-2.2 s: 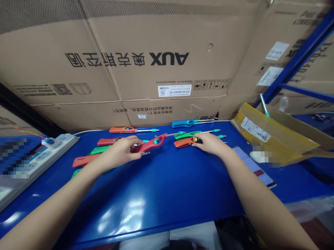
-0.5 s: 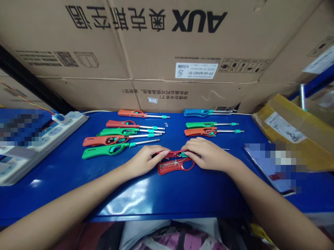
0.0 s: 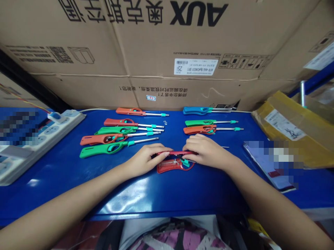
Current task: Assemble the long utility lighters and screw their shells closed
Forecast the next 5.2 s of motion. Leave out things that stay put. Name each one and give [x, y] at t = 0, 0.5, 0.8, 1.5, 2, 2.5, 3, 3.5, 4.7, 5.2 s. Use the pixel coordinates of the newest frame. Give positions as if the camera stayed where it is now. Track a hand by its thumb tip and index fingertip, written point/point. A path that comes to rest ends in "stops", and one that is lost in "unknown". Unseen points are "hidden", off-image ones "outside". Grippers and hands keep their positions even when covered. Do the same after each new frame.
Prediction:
crimson lighter shell half: [176, 153] [176, 152] [174, 148] [171, 141] [182, 180] [181, 175] stops
orange-red lighter shell half: [175, 165] [175, 165] [175, 165] [176, 164] [178, 158] [176, 155] stops
metal lighter nozzle with wires: hidden [211, 187] [211, 187] [216, 174] [201, 153] [200, 150] [215, 151] [215, 151] [196, 150] [213, 146]
teal lighter trigger: [186, 163] [186, 163] [186, 163] [185, 164] [185, 159] [184, 155] hidden hidden [187, 155] [186, 153]
left hand: [169, 154]/[176, 152] [169, 154]/[175, 150] [168, 150]/[173, 149] [160, 141]/[165, 139] [170, 175]/[178, 175] [167, 159]/[168, 154] [165, 151]/[166, 151] [169, 156]/[171, 151] [169, 156]/[175, 153] [172, 162]/[175, 151]
right hand: [183, 157]/[185, 154] [181, 156]/[183, 153] [179, 156]/[185, 147] [192, 166]/[196, 155] [200, 155]/[199, 153] [201, 149]/[200, 151] [181, 153]/[178, 152] [178, 151]/[179, 152] [191, 150]/[190, 150] [189, 147]/[189, 147]

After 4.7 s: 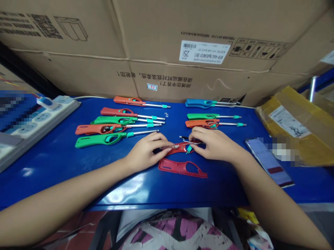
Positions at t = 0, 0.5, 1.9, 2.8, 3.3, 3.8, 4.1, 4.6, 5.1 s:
crimson lighter shell half: [182, 168] [182, 168] [182, 168] [182, 168] [182, 169] [177, 160] [176, 156] [176, 154] [175, 153]
orange-red lighter shell half: [176, 149] [175, 147] [175, 140] stops
metal lighter nozzle with wires: [201, 144] [220, 140] hidden hidden [209, 149] [209, 149] [202, 156] [203, 155] [202, 154]
left hand: [170, 149]/[176, 146] [172, 155]/[176, 144] [166, 142]/[169, 140] [166, 144]/[170, 140] [170, 168]/[174, 156] [171, 167]/[170, 159] [169, 164]/[169, 155] [170, 160]/[176, 150] [170, 159]/[175, 153]
right hand: [192, 144]/[191, 143] [191, 140]/[191, 141] [193, 142]/[193, 143] [197, 145]/[200, 147] [203, 154]/[204, 149] [200, 152]/[200, 150] [201, 158]/[202, 158] [207, 154]/[207, 157] [203, 155]/[204, 155]

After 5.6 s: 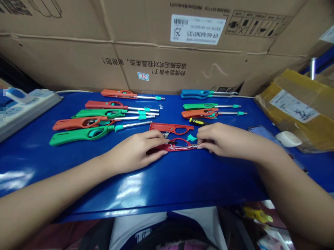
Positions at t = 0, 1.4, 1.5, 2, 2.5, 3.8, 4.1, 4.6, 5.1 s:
metal lighter nozzle with wires: [200, 147] [202, 145] [205, 146] [207, 146] [217, 160] hidden hidden hidden hidden
teal lighter trigger: [192, 138] [192, 138] [192, 138] [192, 138] [191, 138] [179, 145] stops
right hand: [201, 144]/[206, 149] [195, 145]/[195, 141] [198, 149]/[197, 141] [204, 146]/[202, 144] [198, 139]/[200, 140] [187, 146]/[188, 148] [188, 144]/[188, 148] [186, 144]/[187, 148] [185, 146]/[187, 149]

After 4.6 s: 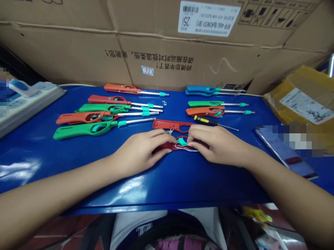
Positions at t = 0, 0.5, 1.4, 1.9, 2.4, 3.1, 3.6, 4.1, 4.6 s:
left hand: [169, 150]/[177, 143] [170, 149]/[177, 148] [169, 150]/[173, 146] [168, 148]/[172, 144] [170, 149]/[177, 140] [170, 148]/[176, 142] [171, 148]/[176, 138] [169, 141]/[171, 143] [171, 141]/[174, 145]

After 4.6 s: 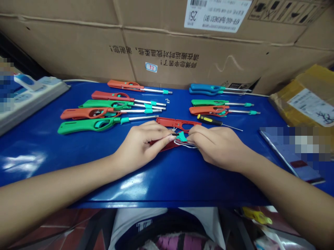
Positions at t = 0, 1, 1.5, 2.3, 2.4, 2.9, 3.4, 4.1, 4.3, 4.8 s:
metal lighter nozzle with wires: hidden hidden hidden [204, 148] [204, 148] [214, 141] [206, 142] [221, 142] stops
left hand: [174, 139]/[177, 143] [173, 145]/[179, 135] [172, 147]/[179, 140] [171, 147]/[176, 140] [171, 146]/[174, 140] [168, 144]/[174, 138] stops
right hand: [196, 139]/[192, 143] [195, 137]/[191, 138] [193, 137]/[192, 139] [202, 141]/[200, 138] [206, 151]/[211, 146] [211, 141]/[212, 144] [203, 141]/[208, 146] [188, 143]/[183, 138] [189, 143]/[184, 139] [188, 142]/[186, 142]

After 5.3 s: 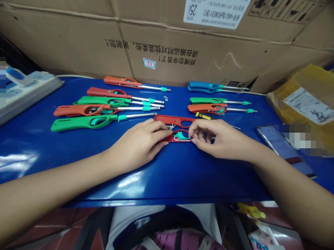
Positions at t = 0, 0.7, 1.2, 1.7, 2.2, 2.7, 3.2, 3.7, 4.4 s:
metal lighter nozzle with wires: [213, 139] hidden hidden hidden hidden hidden hidden [221, 136] [221, 136]
left hand: [168, 141]/[174, 135] [165, 144]/[181, 139] [166, 144]/[180, 140] [165, 144]/[179, 141] [168, 142]/[180, 141] [167, 142]/[180, 141] [169, 142]/[179, 141] [170, 142]/[179, 140] [170, 142]/[176, 133]
right hand: [193, 141]/[191, 139] [191, 138]/[191, 139] [190, 137]/[190, 138] [191, 138]/[192, 139] [192, 139]/[187, 142] [192, 141]/[189, 145] [190, 140]/[183, 143] [189, 142]/[183, 146] [188, 143]/[184, 146]

